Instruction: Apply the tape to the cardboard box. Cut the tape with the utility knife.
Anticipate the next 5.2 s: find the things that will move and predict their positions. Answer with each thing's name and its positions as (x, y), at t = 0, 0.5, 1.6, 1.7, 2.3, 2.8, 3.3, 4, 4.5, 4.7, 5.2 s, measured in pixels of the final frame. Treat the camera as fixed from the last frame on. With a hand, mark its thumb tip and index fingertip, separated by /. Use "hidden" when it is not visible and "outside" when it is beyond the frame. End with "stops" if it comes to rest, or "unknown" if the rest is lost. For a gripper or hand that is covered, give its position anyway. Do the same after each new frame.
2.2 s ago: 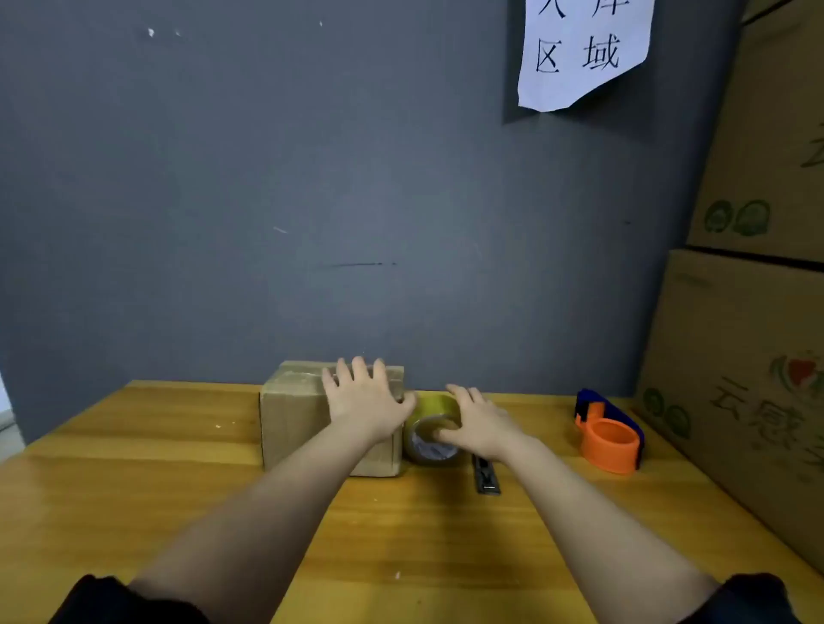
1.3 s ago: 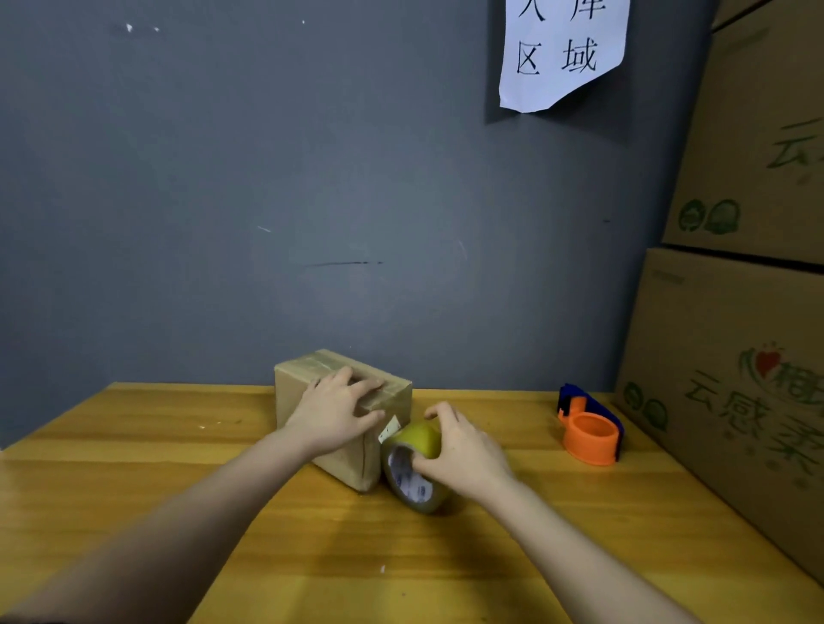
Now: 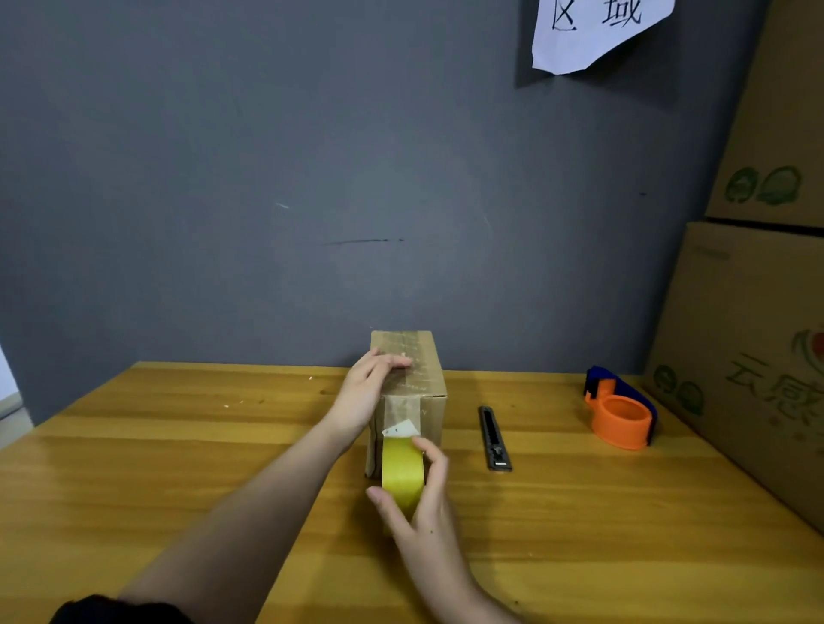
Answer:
black utility knife: (494, 439) (494, 439) (510, 473) (510, 472) (518, 471) (519, 464) (521, 475) (506, 449) (481, 459) (460, 437) (443, 439)
left hand: (387, 355)/(416, 362) (497, 376)/(523, 372) (501, 457)/(511, 455) (498, 457)/(510, 450) (501, 455)/(519, 445) (509, 460)/(530, 455) (506, 460)/(531, 460) (373, 434)/(384, 419) (401, 443)/(381, 371) (406, 451)/(384, 375) (407, 450)/(385, 374)
right hand: (365, 488)/(405, 434) (515, 446)/(503, 440) (511, 486)/(501, 470) (518, 494)/(500, 478) (521, 476)/(530, 509) (522, 471)/(519, 501) (528, 465)/(511, 491) (505, 450)/(493, 476) (486, 460)/(471, 483) (472, 450)/(464, 448) (467, 446)/(480, 437)

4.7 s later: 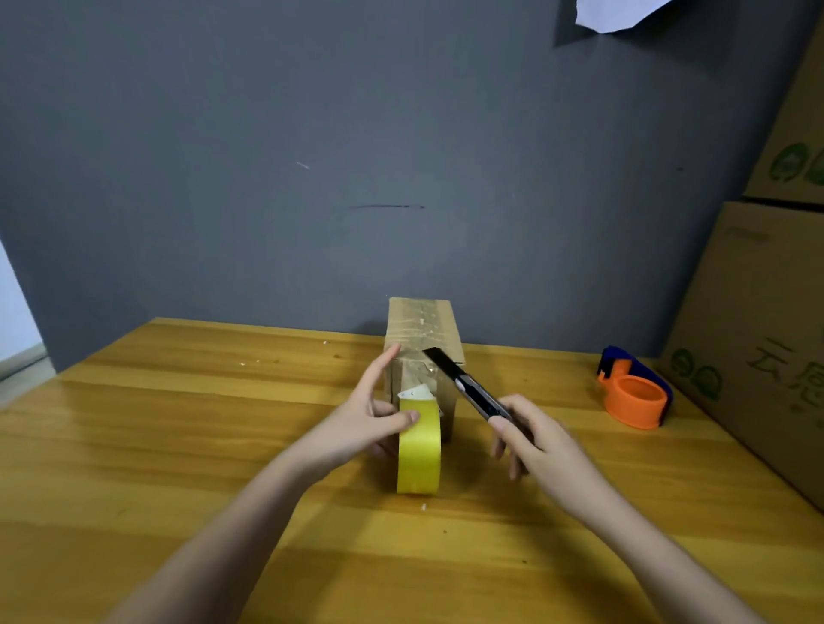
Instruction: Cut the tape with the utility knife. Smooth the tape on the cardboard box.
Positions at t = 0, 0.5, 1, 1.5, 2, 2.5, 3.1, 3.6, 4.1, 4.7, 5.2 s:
small cardboard box: (424, 360) (424, 360) (424, 360) (424, 360) (424, 360) (424, 360) (424, 360) (424, 360) (424, 360) (428, 371) (433, 397)
yellowish packing tape roll: (418, 445) (419, 446) (418, 445) (414, 452) (499, 469) (543, 458) (548, 458) (556, 467) stops
black utility knife: (480, 399) (463, 400) (461, 400) (517, 414) (583, 439) (630, 461) (632, 470) (653, 500) stops
left hand: (423, 412)/(404, 337) (424, 411)/(404, 337) (424, 410)/(404, 336) (418, 425)/(406, 347) (518, 435)/(511, 408) (599, 509)/(586, 490) (595, 513)/(592, 488) (497, 387)/(502, 371) (399, 327)/(426, 336) (409, 361)/(426, 347) (418, 383)/(433, 365)
right hand: (489, 414)/(480, 413) (485, 410)/(497, 403) (494, 415)/(508, 405) (537, 435)/(546, 423) (586, 450)/(582, 433) (636, 476)/(645, 460) (626, 473)/(645, 463) (538, 424)/(540, 438) (424, 368)/(415, 389) (438, 390)/(435, 410) (443, 416)/(441, 444)

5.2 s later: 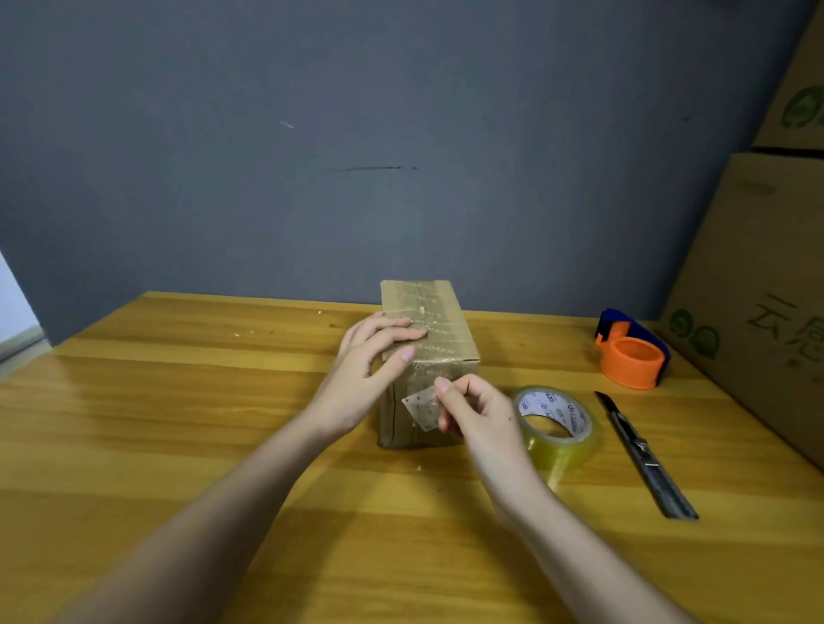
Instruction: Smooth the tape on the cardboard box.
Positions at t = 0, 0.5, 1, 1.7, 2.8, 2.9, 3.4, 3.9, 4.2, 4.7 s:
left hand: (410, 346)/(426, 329) (422, 367)/(426, 329) (425, 398)/(423, 327) (437, 357)/(426, 328) (419, 356)/(413, 328) (420, 360)/(411, 328) (425, 388)/(410, 330) (415, 367)/(410, 329) (411, 360)/(411, 329) (422, 405)/(411, 328)
right hand: (436, 379)/(434, 406) (434, 376)/(436, 405) (429, 404)/(451, 440) (450, 350)/(436, 332) (433, 352)/(438, 336) (432, 352)/(439, 335) (426, 371)/(438, 334) (436, 366)/(439, 336) (426, 358)/(439, 338) (419, 389)/(439, 334)

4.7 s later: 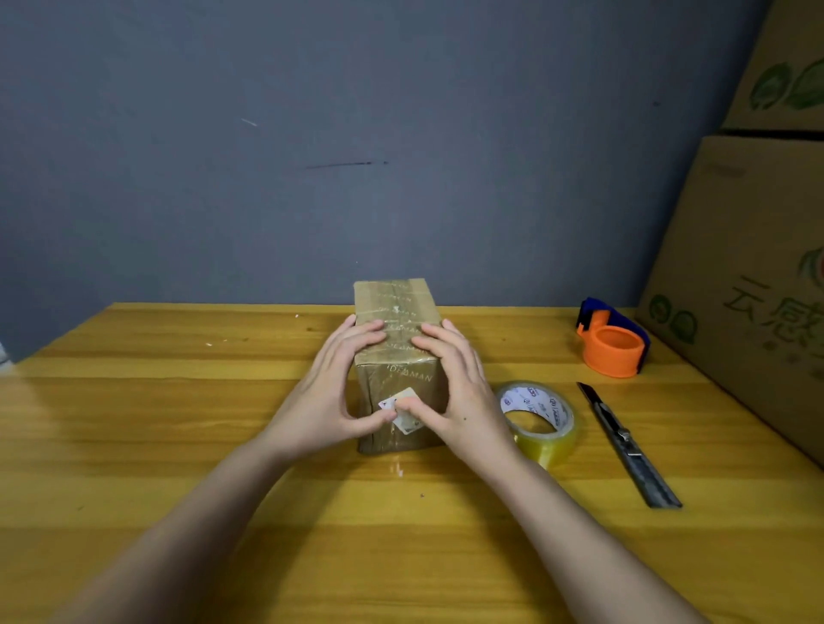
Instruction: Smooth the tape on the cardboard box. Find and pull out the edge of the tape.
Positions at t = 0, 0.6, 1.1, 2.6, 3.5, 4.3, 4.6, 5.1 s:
small cardboard box: (399, 360) (386, 347) stops
yellowish packing tape roll: (536, 423) (536, 423) (536, 423) (536, 392) (543, 388) stops
left hand: (400, 409)/(385, 330) (388, 399)/(344, 293) (544, 476)/(540, 421) (528, 395)/(546, 369) (528, 397)/(544, 370) (542, 383)/(544, 363) (523, 383)/(555, 369) (535, 392)/(560, 361)
right hand: (396, 393)/(414, 335) (383, 398)/(406, 302) (558, 361)/(546, 353) (539, 394)/(552, 340) (549, 390)/(564, 336) (551, 390)/(566, 337) (548, 390)/(563, 337) (556, 387)/(567, 337)

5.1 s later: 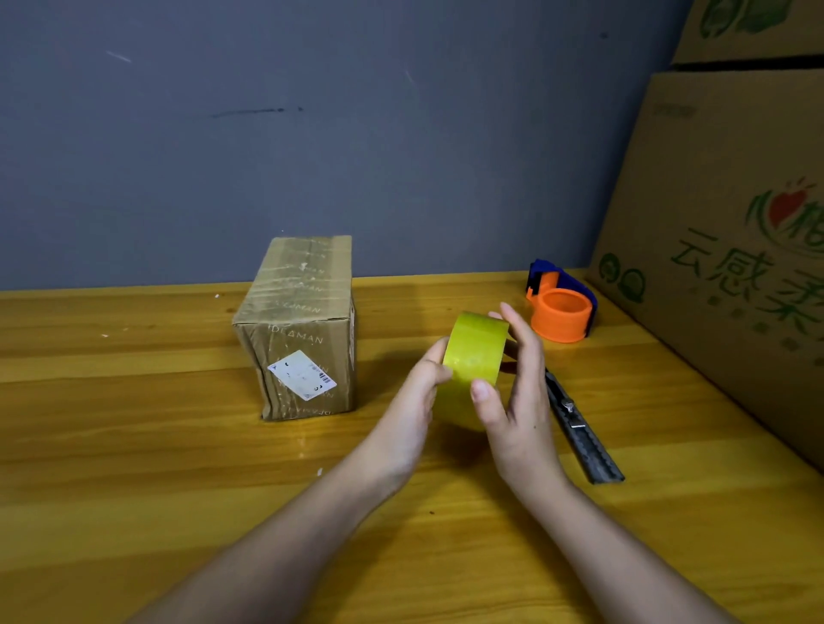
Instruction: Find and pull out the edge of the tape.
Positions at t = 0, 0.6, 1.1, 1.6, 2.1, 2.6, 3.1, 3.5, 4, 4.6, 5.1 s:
yellowish packing tape roll: (471, 368) (475, 365) (455, 370) (440, 373) (450, 376) (441, 377) (445, 373) (439, 373) (471, 395) (466, 395) (448, 406)
left hand: (459, 372)/(492, 333) (461, 383)/(496, 357) (471, 408)/(451, 354) (458, 418)/(449, 360) (472, 414)/(459, 355) (475, 413)/(459, 360) (469, 387)/(451, 367) (468, 387)/(448, 368) (474, 413)/(462, 417) (484, 413)/(457, 380) (466, 359)/(464, 374)
right hand: (480, 366)/(500, 304) (480, 365)/(500, 305) (456, 367)/(449, 337) (463, 362)/(461, 360) (460, 366)/(460, 361) (464, 360)/(461, 357) (462, 363)/(470, 367) (463, 372)/(466, 358) (508, 344)/(511, 347) (489, 346)/(495, 348) (458, 327)/(470, 331)

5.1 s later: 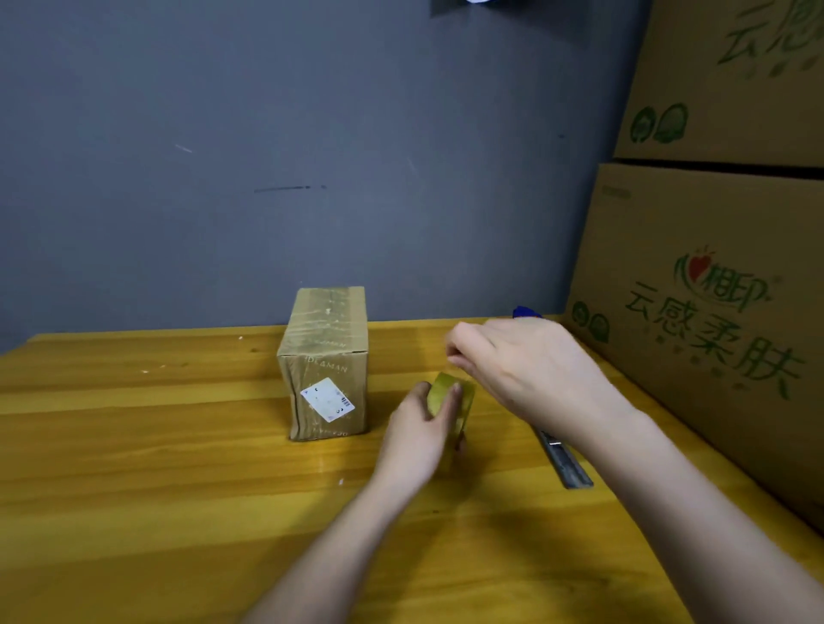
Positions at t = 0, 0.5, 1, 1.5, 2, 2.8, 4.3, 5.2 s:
yellowish packing tape roll: (448, 413) (445, 429) (436, 438) (428, 429) (435, 441) stops
left hand: (460, 381)/(459, 393) (452, 401)/(458, 413) (447, 399)/(446, 405) (449, 378)/(408, 340) (446, 332)/(436, 335) (438, 328)/(434, 336) (430, 322)/(435, 342) (443, 334)/(443, 334)
right hand: (454, 352)/(463, 356) (439, 316)/(444, 309) (430, 325)/(436, 323) (428, 318)/(431, 313) (437, 321)/(437, 310) (463, 330)/(460, 331) (459, 334)/(457, 327) (462, 333)/(459, 333)

